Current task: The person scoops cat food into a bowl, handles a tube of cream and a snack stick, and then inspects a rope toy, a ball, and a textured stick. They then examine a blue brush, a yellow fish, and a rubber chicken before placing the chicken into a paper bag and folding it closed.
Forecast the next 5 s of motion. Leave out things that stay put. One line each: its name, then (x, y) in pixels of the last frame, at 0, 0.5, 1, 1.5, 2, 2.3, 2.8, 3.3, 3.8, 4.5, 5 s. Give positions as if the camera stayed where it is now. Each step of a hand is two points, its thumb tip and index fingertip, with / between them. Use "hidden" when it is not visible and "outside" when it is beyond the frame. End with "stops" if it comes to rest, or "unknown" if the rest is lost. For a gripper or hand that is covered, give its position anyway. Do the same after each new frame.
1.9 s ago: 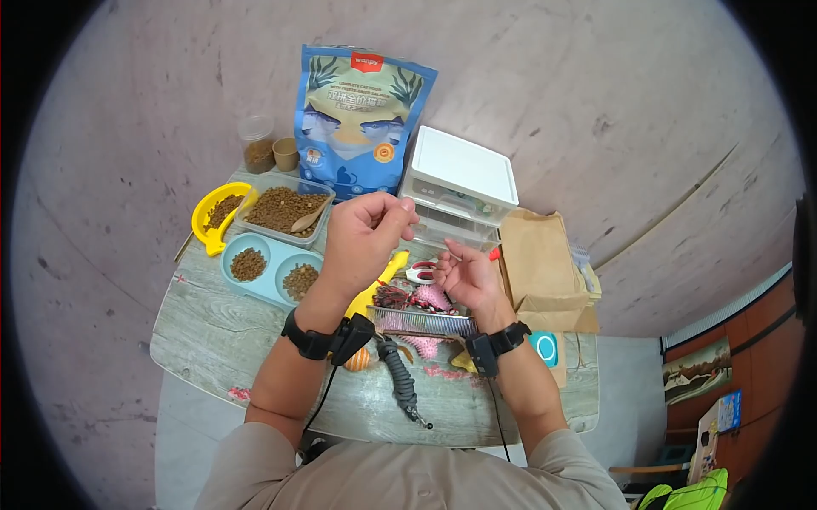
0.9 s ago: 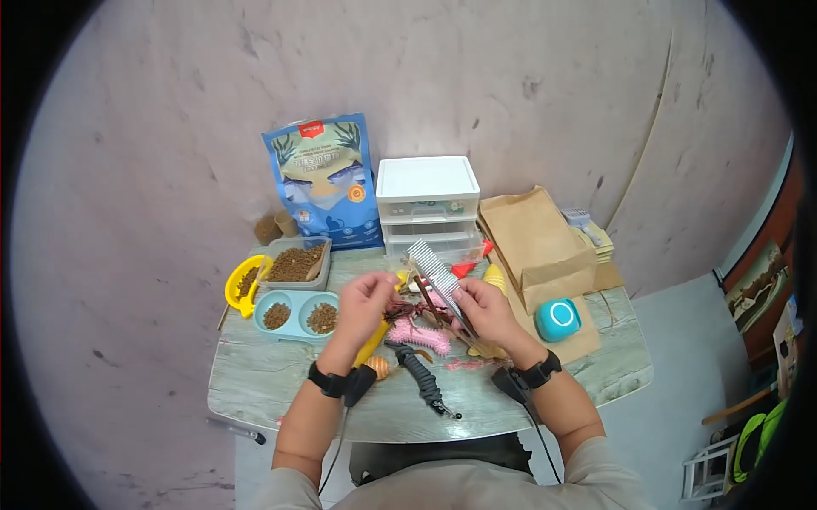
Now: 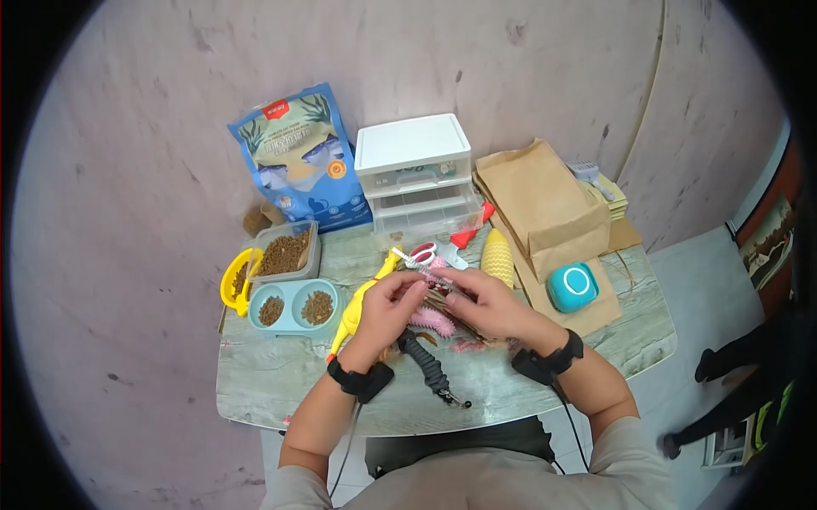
metal grooming comb: (431, 275) (409, 292) (418, 288) (418, 289) (408, 287) (407, 287) (406, 287) (404, 286) (400, 283) (402, 283) (412, 290)
left hand: (419, 284)/(420, 287) (389, 274)/(400, 284) (406, 286)/(408, 285) (418, 296)/(419, 292) (380, 273)/(397, 286) (376, 273)/(397, 284) (375, 273)/(394, 284) (415, 292)/(416, 292) (403, 284)/(406, 290) (401, 284)/(407, 285) (418, 299)/(424, 298)
right hand: (451, 304)/(437, 275) (452, 304)/(453, 307) stops

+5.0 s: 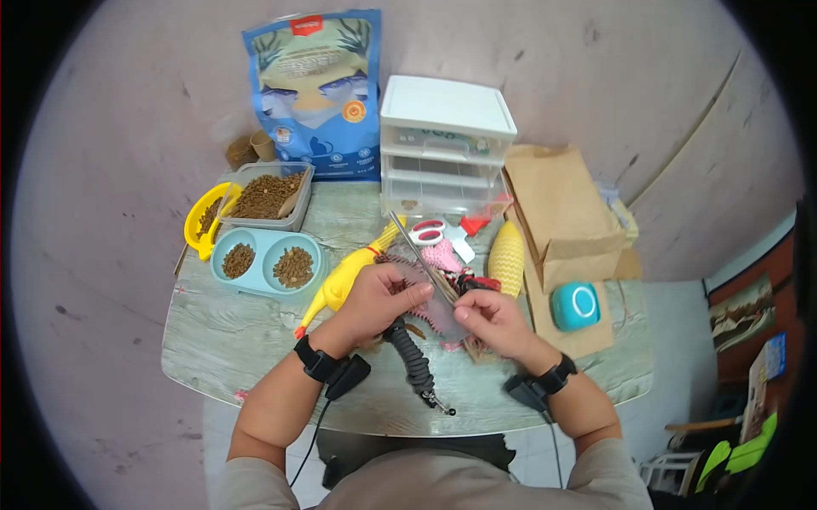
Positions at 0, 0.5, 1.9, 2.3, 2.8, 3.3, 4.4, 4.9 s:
metal grooming comb: (421, 274) (445, 164) (444, 175) (434, 175) (447, 182) stops
red, black and white rope toy: (475, 283) (475, 283) (475, 283) (475, 283) (475, 283) (465, 293) (508, 247) (513, 263)
left hand: (427, 287)/(431, 286) (399, 251)/(429, 285) (402, 254)/(428, 286) (402, 254)/(428, 287) (401, 253)/(427, 286) (375, 238)/(406, 268) (373, 238)/(401, 267) (369, 236)/(399, 265)
right hand: (456, 313)/(453, 314) (494, 189)/(494, 184) (461, 182)/(470, 185) (426, 201)/(446, 205) (435, 222)/(445, 202) (464, 299)/(458, 279) (516, 258)/(523, 245) (426, 254)/(435, 247)

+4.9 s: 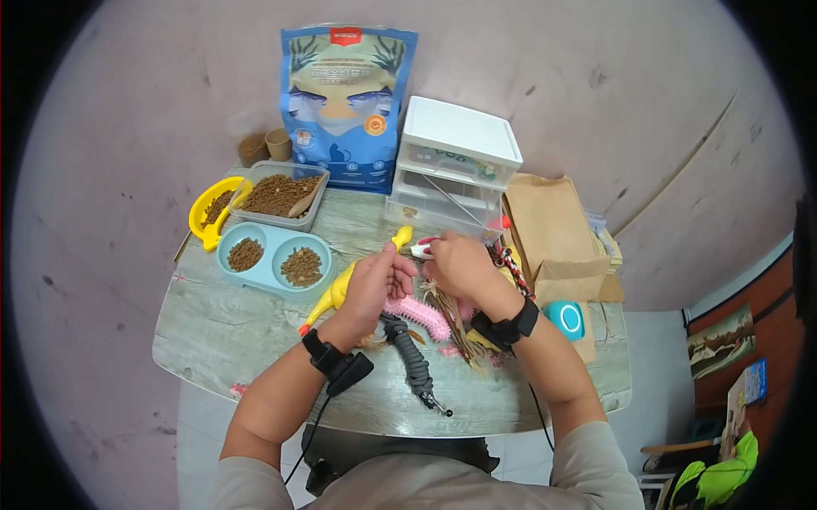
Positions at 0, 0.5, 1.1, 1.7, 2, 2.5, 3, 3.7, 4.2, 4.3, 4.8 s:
left hand: (385, 242)/(409, 272) (406, 254)/(418, 273) (423, 268)/(422, 272) (420, 264)/(419, 274) (420, 264)/(419, 275) (419, 264)/(420, 275) (416, 262)/(419, 273) (416, 262)/(419, 270) (417, 262)/(420, 271) (417, 262)/(420, 271) (402, 252)/(417, 267)
right hand: (431, 265)/(440, 259) (469, 250)/(469, 253) (453, 255)/(447, 265) (453, 260)/(454, 261) (462, 254)/(461, 254) (452, 264)/(452, 262) (449, 269)/(453, 248) (437, 284)/(440, 264) (433, 288)/(433, 265) (433, 288)/(434, 266) (449, 276)/(448, 262)

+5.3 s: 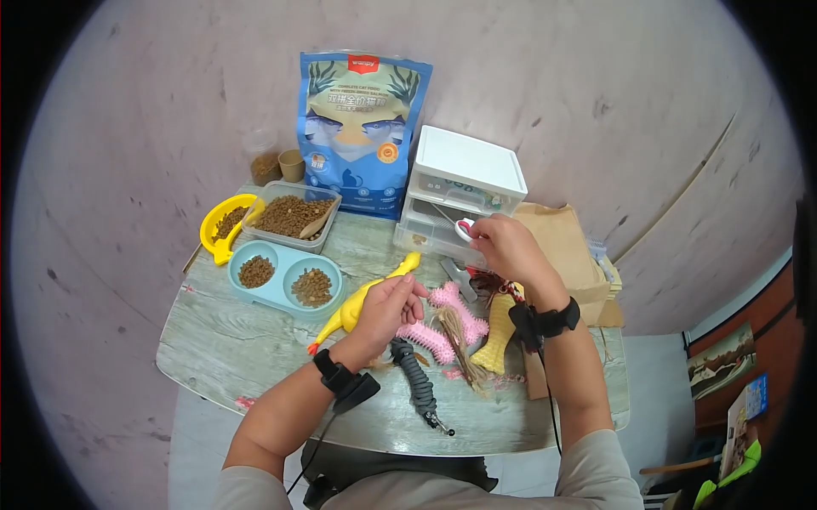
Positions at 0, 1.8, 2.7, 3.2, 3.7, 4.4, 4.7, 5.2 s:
red-handled metal scraper comb: (467, 274) (458, 276) (464, 291) (468, 293) (515, 262) (425, 293) (428, 284) (430, 285)
right hand: (479, 242)/(477, 237) (472, 286)/(471, 276) (473, 299)/(483, 289) (477, 306)/(481, 288) (493, 270)/(496, 261) (437, 331)/(443, 308) stops

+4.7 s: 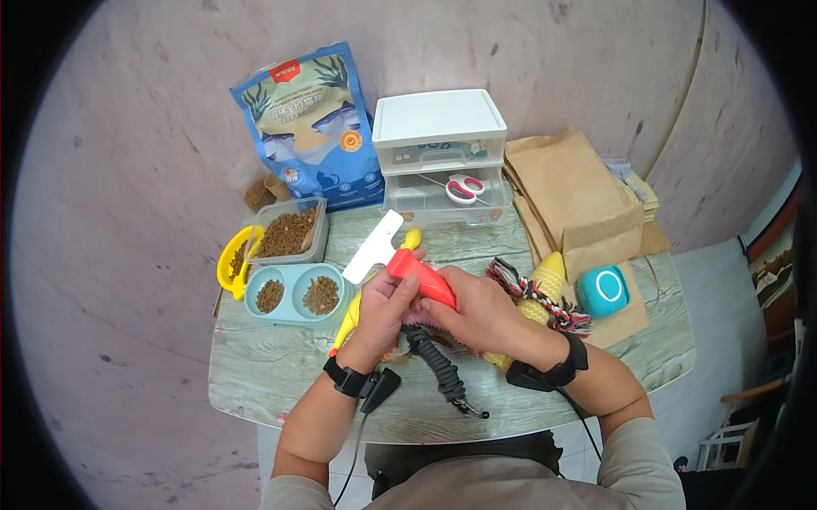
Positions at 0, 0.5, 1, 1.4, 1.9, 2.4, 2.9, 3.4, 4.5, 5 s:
red-handled metal scraper comb: (407, 266) (410, 267) (411, 268) (419, 281) (421, 295) (420, 287) (411, 275) (398, 261) (397, 261) (428, 212)
left hand: (407, 268)/(419, 252) (414, 277)/(429, 262) (415, 278)/(432, 264) (423, 292)/(435, 283) (425, 304)/(437, 307) (424, 294)/(434, 290) (417, 282)/(432, 277) (388, 265)/(419, 270) (409, 269)/(420, 284) (420, 277)/(437, 276)
right hand: (429, 306)/(442, 287) (432, 308)/(445, 288) (431, 309)/(448, 290) (436, 329)/(463, 318) (457, 270)/(463, 281) (468, 274)/(470, 272) (449, 279)/(459, 281) (436, 317)/(438, 315) (440, 317)/(437, 277) (459, 234)/(463, 214)

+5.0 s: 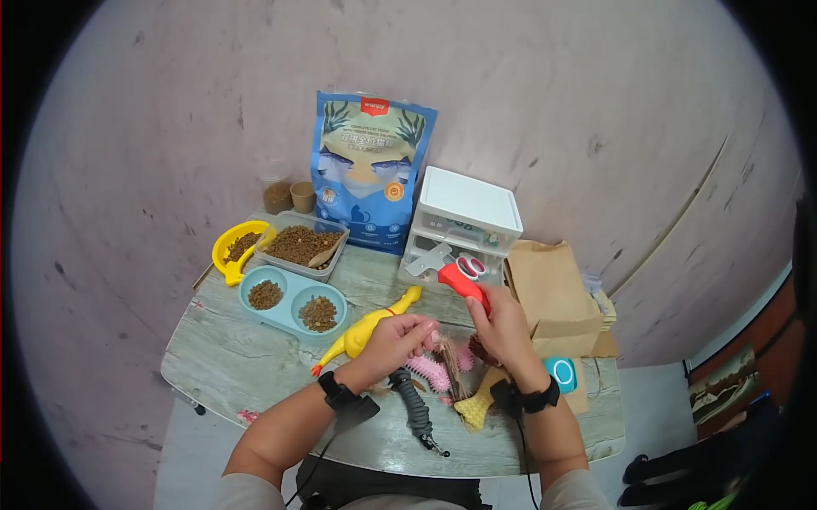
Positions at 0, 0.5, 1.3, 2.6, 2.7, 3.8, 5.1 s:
red, black and white rope toy: (483, 347) (483, 347) (483, 347) (483, 347) (483, 347) (483, 347) (500, 361)
red-handled metal scraper comb: (452, 277) (448, 253) (448, 260) hidden hidden hidden (484, 264)
left hand: (429, 325)/(440, 329) (427, 323)/(437, 333) (426, 323)/(437, 335) (426, 321)/(436, 334) (423, 318)/(435, 333) (394, 296)/(415, 321) (408, 307)/(422, 331)
right hand: (471, 301)/(477, 287) (463, 265)/(471, 269) (465, 269)/(470, 264) (450, 281)/(445, 280) (449, 281)/(442, 283) (459, 264)/(450, 271) (498, 355)/(501, 344)

